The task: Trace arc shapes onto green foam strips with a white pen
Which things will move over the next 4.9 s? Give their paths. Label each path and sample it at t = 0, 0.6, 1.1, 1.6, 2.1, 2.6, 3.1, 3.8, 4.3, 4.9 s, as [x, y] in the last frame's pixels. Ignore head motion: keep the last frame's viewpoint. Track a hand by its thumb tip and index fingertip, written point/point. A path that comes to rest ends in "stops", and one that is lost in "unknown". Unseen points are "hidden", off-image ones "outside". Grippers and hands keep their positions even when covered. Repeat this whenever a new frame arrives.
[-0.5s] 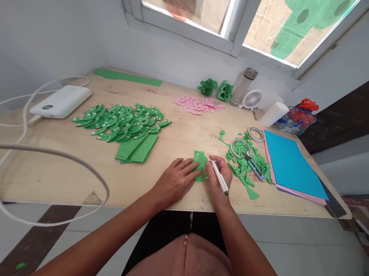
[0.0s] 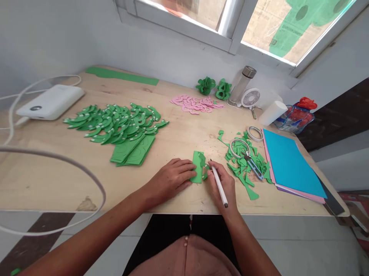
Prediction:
white pen: [220, 186] [212, 184] [201, 191] [187, 200] [192, 196] [186, 190] [184, 189] [186, 184] [189, 181] [189, 181]
green rectangular foam strip: [197, 168] [197, 165] [196, 166] [175, 174] stops
green curved template piece: [204, 165] [198, 166] [191, 170] [172, 176] [177, 176] [175, 177] [174, 175] [174, 173] stops
left hand: [191, 180]/[197, 177] [187, 173]/[195, 164] [180, 183]/[190, 174] [162, 195]/[171, 182] [170, 190]/[175, 184] [170, 189]/[174, 184] [169, 190]/[173, 174] [169, 187]/[174, 173] [168, 188]/[173, 172] [168, 188]/[173, 175]
right hand: [209, 172]/[207, 164] [207, 171]/[203, 163] [196, 176]/[190, 169] [182, 183]/[178, 177] [185, 187]/[180, 174] [180, 182]/[170, 172] [178, 183]/[171, 171] [178, 180]/[171, 168] [182, 177]/[172, 168] [180, 177]/[171, 168]

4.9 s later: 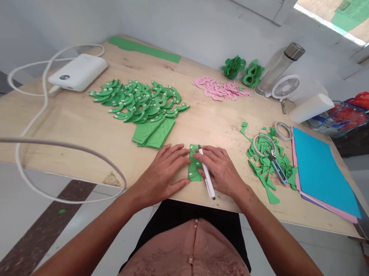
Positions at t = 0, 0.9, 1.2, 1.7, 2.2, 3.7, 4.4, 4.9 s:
left hand: [186, 177]/[192, 165] [187, 177]/[191, 165] [187, 177]/[191, 165] [188, 178]/[193, 164] [187, 178]/[191, 166] [181, 169]/[187, 161] [189, 172]/[194, 161] [188, 171]/[194, 160]

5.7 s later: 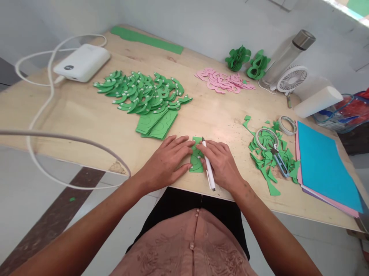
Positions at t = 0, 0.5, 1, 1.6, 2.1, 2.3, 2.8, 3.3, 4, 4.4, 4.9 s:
left hand: [190, 164]/[194, 156] [190, 163]/[195, 154] [189, 163]/[195, 153] [190, 164]/[195, 154] [183, 158]/[187, 155] [186, 161]/[191, 157] [186, 165]/[195, 156] [186, 165]/[193, 157] [191, 163]/[194, 155] stops

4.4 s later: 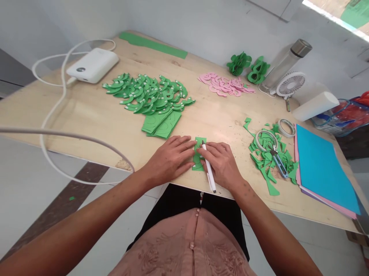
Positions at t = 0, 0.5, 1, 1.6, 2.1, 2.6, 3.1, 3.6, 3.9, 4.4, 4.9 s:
white pen: [209, 168] [210, 168] [209, 169] [208, 168] [208, 169] [208, 169] [224, 147] [222, 135] [218, 135] [218, 137] [217, 139]
right hand: [202, 159]/[196, 153] [203, 160]/[196, 153] [203, 160]/[195, 153] [202, 160]/[196, 153] [202, 161]/[195, 153] [201, 161]/[195, 153] [208, 139]/[201, 136] [203, 135]/[202, 137] [201, 135]/[201, 137] [200, 137]/[200, 138] [201, 138]/[200, 141]

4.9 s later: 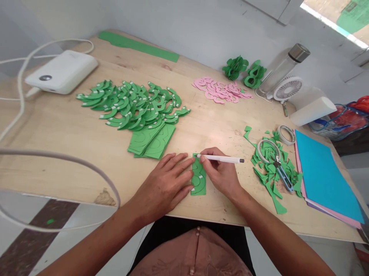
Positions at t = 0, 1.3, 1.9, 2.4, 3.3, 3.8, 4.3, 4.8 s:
white pen: [220, 158] [229, 173] [230, 179] [234, 179] [230, 178] [230, 174] [234, 173] [231, 176]
right hand: [201, 158]/[200, 160] [208, 170]/[206, 169] [210, 174]/[206, 173] [214, 174]/[210, 174] [208, 177]/[207, 177] [210, 173]/[209, 174] [213, 171]/[211, 172] [210, 175]/[209, 177]

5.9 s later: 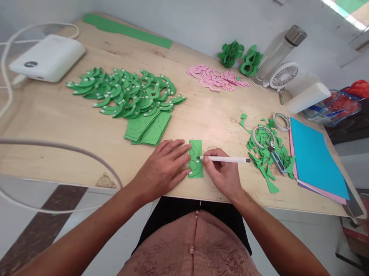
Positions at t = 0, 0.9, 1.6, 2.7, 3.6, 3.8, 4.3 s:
white pen: [225, 159] [225, 159] [225, 160] [229, 169] [231, 177] [233, 177] [221, 182]
right hand: [205, 159]/[204, 160] [205, 159]/[204, 161] [205, 160]/[204, 162] [209, 166]/[207, 168] [212, 172]/[209, 174] [212, 174]/[209, 175] [200, 180]/[196, 182]

